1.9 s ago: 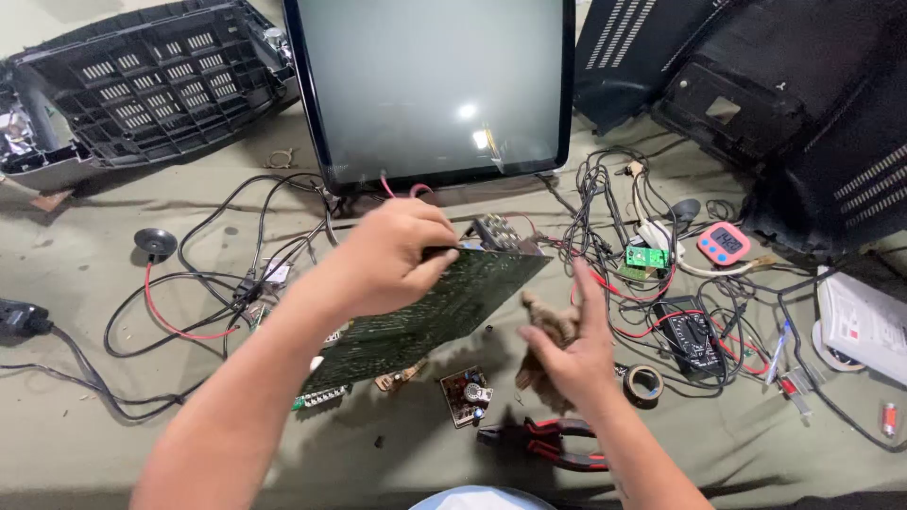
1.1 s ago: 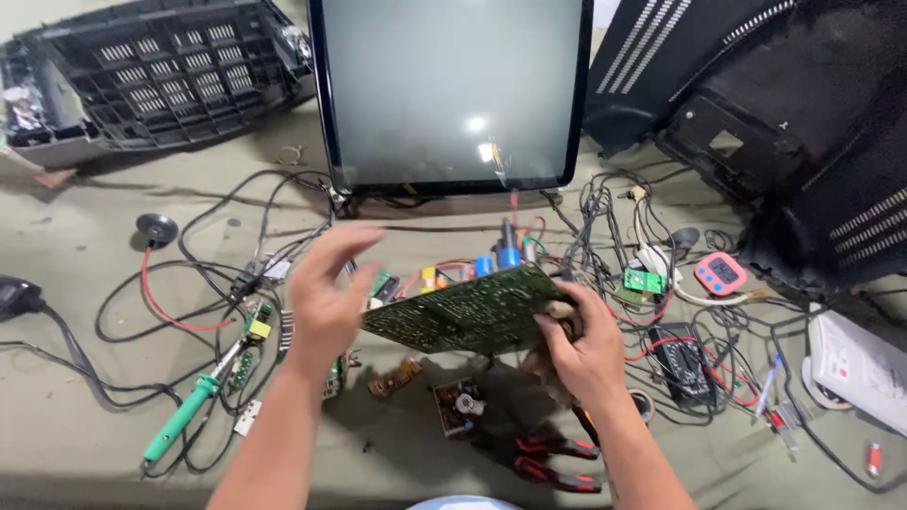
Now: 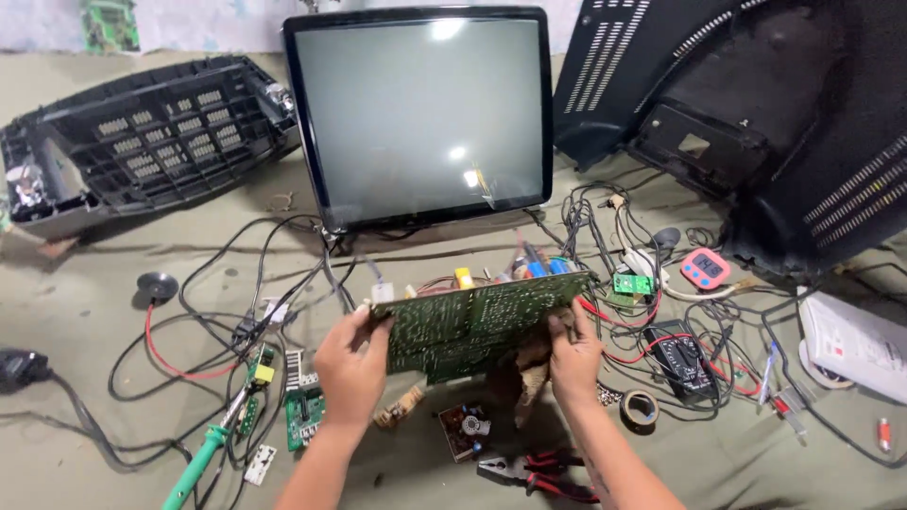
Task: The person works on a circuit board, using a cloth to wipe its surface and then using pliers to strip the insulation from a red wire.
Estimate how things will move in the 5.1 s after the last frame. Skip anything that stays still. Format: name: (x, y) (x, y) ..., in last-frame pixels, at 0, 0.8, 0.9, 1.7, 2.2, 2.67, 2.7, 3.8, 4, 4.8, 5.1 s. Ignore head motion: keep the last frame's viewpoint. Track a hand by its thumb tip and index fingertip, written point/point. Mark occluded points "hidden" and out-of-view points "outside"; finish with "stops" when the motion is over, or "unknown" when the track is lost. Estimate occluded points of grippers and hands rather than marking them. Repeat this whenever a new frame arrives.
large circuit board: (475, 326) (463, 316) (463, 314) (467, 314) (453, 316) (461, 313) (461, 313) (458, 313) (458, 314) (465, 297) (466, 302)
brown cloth: (534, 375) (541, 353) (551, 361) (541, 341) (486, 289) (550, 308) (550, 310) (560, 280) (515, 274) (424, 290) (369, 309)
left hand: (386, 323)/(380, 312) (405, 326)/(361, 307) (414, 325)/(360, 286) (412, 320)/(383, 291) (416, 326)/(388, 299) (415, 326)/(387, 299) (415, 326)/(388, 299) (399, 317)/(383, 298) (382, 312)/(383, 295) (349, 334)/(384, 279) (368, 344)/(389, 286)
right hand: (552, 318)/(567, 295) (536, 309)/(550, 281) (543, 317)/(553, 285) (539, 324)/(545, 310) (467, 318)/(470, 288) (556, 300)/(546, 267) (566, 291)/(560, 262) (558, 284)/(561, 259) (522, 301)/(511, 268) (433, 310)/(419, 290) (391, 332)/(366, 313)

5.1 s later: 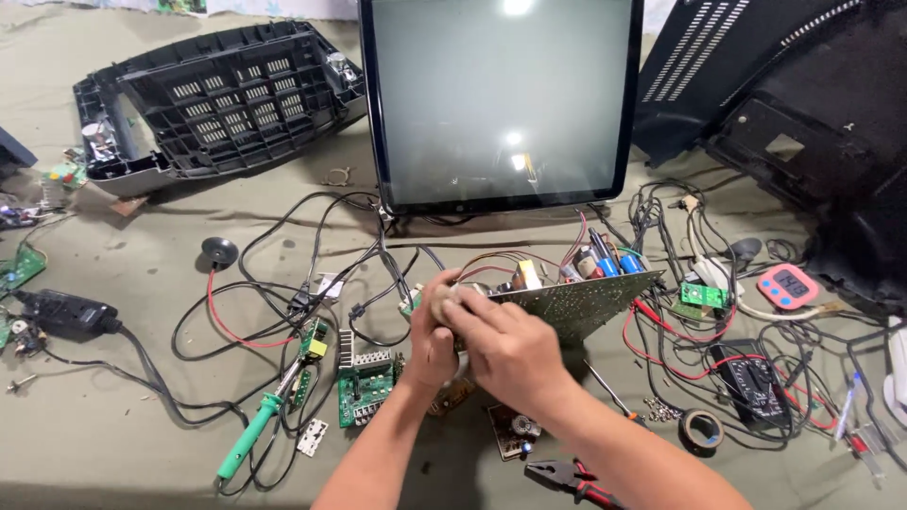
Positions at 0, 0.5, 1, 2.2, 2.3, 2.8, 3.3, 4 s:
large circuit board: (546, 303) (547, 294) (542, 310) (543, 329) (543, 330) (541, 323) (538, 321) (540, 310)
brown cloth: (446, 302) (484, 289) (528, 295) (601, 348) (590, 315) (637, 329) (625, 340) (522, 307)
left hand: (442, 338)/(462, 276) (442, 329)/(450, 267) (444, 317)/(454, 286) (470, 334)/(464, 306) (469, 331)/(463, 304) (466, 324)/(457, 297) (463, 322)/(458, 302) (467, 312)/(459, 287)
right hand: (468, 327)/(444, 305) (494, 310)/(477, 287) (531, 301)/(524, 288) (591, 314)/(578, 293) (593, 328)/(578, 300) (620, 301)/(615, 276) (607, 298)/(593, 280) (517, 315)/(519, 293)

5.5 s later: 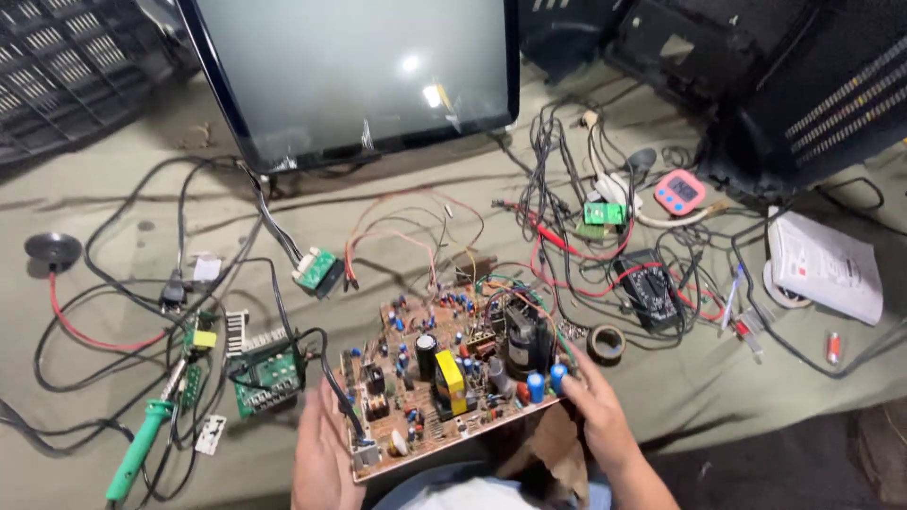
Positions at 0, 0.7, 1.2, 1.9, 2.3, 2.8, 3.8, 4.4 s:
large circuit board: (451, 368) (437, 363) (425, 277) (417, 270) stops
brown cloth: (556, 442) (534, 469) (512, 397) (524, 371) (423, 307) (421, 307) (424, 313) (426, 305)
left hand: (304, 391)/(320, 381) (350, 419)/(343, 385) (352, 330)/(351, 319) (350, 310)/(348, 298) (376, 381)/(328, 347) (412, 333)/(410, 291) (407, 334)/(408, 290) (414, 330)/(409, 291)
right hand: (565, 377)/(565, 343) (528, 408)/(539, 366) (500, 334)/(512, 299) (530, 320)/(542, 304) (420, 305)/(413, 294) (423, 310)/(418, 301) (422, 320)/(418, 312) (428, 312)/(421, 303)

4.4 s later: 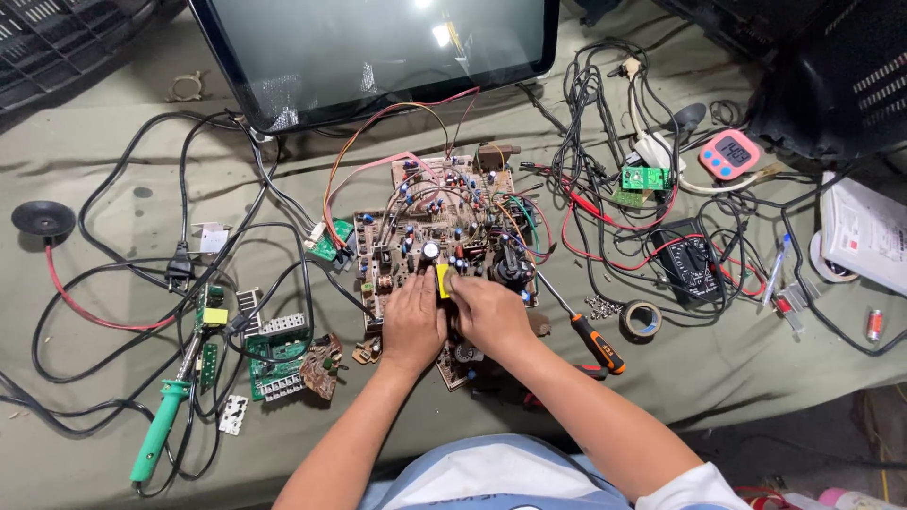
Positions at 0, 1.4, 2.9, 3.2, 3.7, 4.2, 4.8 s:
brown cloth: (452, 285) (467, 269) (466, 285) (465, 277) (463, 267) (443, 279) (442, 285)

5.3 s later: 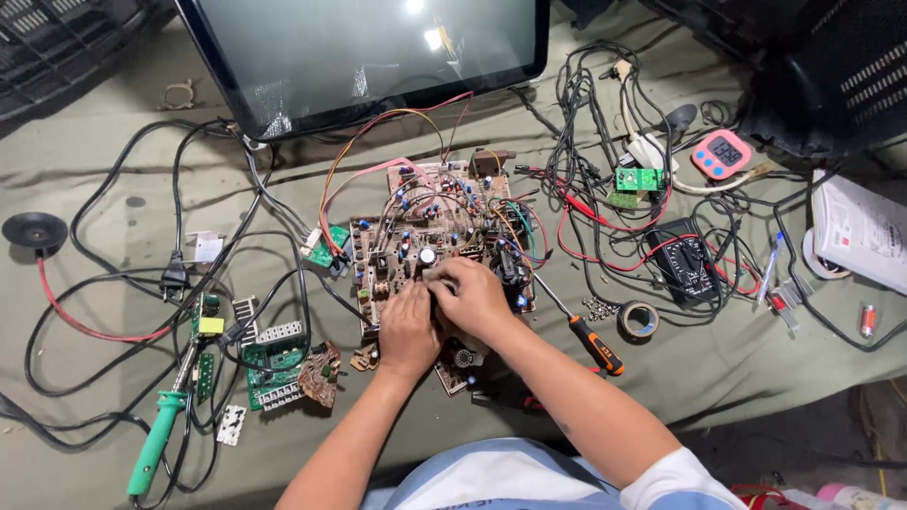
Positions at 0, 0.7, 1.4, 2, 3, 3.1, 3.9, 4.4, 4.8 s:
brown cloth: (441, 292) (463, 332) (458, 326) (454, 314) (444, 301) (442, 306) (463, 304) (456, 308) (454, 309)
right hand: (431, 286)/(429, 279) (449, 300)/(444, 286) (453, 327)/(447, 319) (437, 286)/(432, 280) (421, 249)/(422, 245) (422, 251)/(423, 246) (424, 263)/(420, 247) (425, 250)/(422, 240) (423, 253)/(421, 244)

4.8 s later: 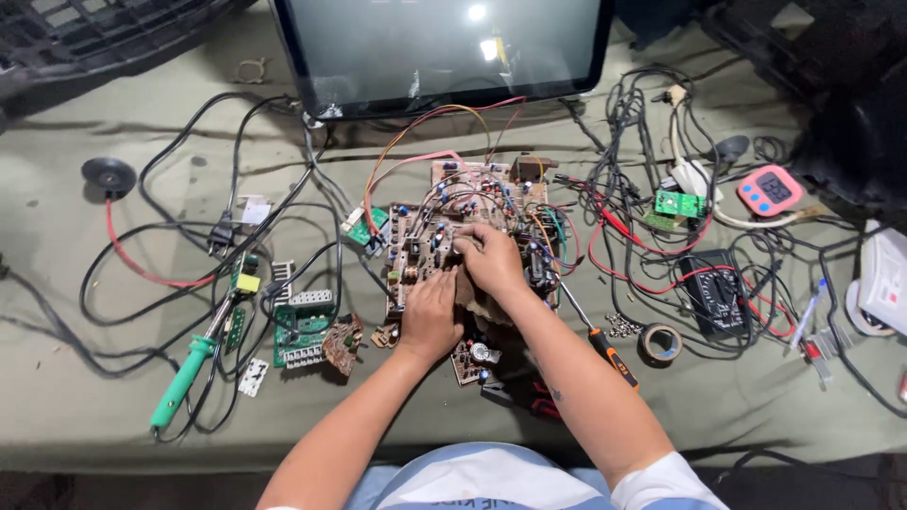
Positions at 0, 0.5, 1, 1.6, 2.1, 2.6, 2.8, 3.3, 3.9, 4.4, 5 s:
brown cloth: (478, 300) (471, 300) (476, 330) (528, 339) (512, 334) (528, 349) (536, 343) (539, 349) (537, 339) (537, 340) (532, 350)
left hand: (450, 319)/(456, 269) (452, 298)/(457, 275) (456, 308)/(460, 268) (466, 305)/(461, 264) (468, 309)/(461, 268) (468, 311)/(461, 270) (471, 308)/(465, 266) (527, 324)/(525, 307) (526, 326)/(522, 306) (526, 327)/(521, 308) (518, 323)/(519, 312)
right hand: (456, 242)/(456, 233) (460, 293)/(459, 271) (480, 322)/(472, 309) (534, 316)/(538, 308) (520, 309)/(522, 304) (530, 332)/(531, 327) (554, 322)/(553, 308) (553, 326)/(553, 316) (548, 307)/(549, 300) (544, 310)/(552, 301) (535, 331)/(530, 318)

